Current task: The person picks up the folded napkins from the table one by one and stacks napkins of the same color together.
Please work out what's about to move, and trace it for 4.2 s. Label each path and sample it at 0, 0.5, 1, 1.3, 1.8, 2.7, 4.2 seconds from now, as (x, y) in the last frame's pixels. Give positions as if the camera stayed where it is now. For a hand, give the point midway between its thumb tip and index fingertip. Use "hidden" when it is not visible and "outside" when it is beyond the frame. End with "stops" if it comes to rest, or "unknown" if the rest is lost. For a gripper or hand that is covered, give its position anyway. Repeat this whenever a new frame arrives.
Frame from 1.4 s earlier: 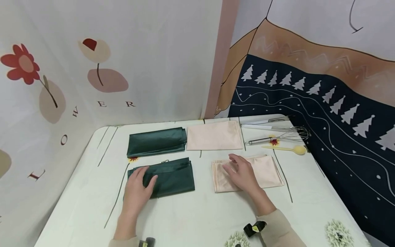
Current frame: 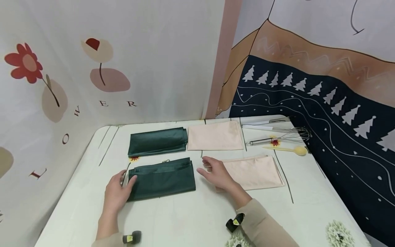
dark green folded napkin: (161, 179) (161, 179) (162, 180) (162, 180) (161, 179) (160, 179) (159, 159)
left hand: (124, 174) (128, 176) (128, 179) (130, 177) (122, 174) (127, 185) (126, 161)
right hand: (194, 164) (186, 167) (180, 171) (180, 174) (181, 166) (183, 180) (180, 156)

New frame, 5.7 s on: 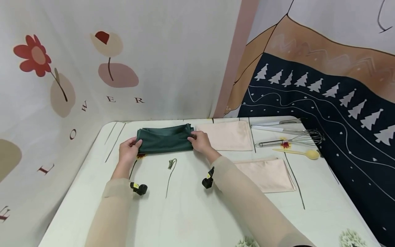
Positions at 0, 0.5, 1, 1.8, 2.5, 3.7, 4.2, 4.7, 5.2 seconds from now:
left hand: (134, 139) (132, 140) (136, 138) (173, 151) (185, 160) (210, 164) (219, 165) (222, 171) (226, 170)
right hand: (183, 135) (183, 136) (189, 135) (206, 143) (228, 154) (270, 154) (277, 158) (271, 165) (274, 166)

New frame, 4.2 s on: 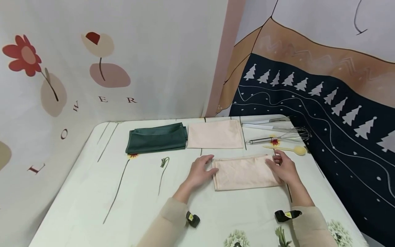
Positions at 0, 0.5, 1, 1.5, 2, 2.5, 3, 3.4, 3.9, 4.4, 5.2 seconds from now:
pale pink folded napkin: (247, 173) (247, 173) (247, 172) (247, 173) (247, 173) (248, 174) (247, 173) (245, 169) (237, 161) (226, 150) (216, 134)
left hand: (210, 162) (213, 168) (217, 167) (210, 169) (212, 170) (216, 173) (216, 175) (213, 170) (205, 161) (195, 152) (187, 133)
right hand: (266, 154) (260, 162) (263, 163) (268, 170) (272, 177) (267, 176) (266, 176) (264, 172) (257, 164) (246, 152) (234, 136)

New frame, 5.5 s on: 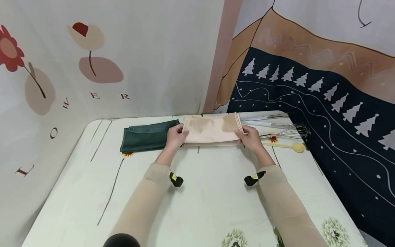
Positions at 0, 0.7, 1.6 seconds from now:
right hand: (230, 130) (229, 130) (234, 137)

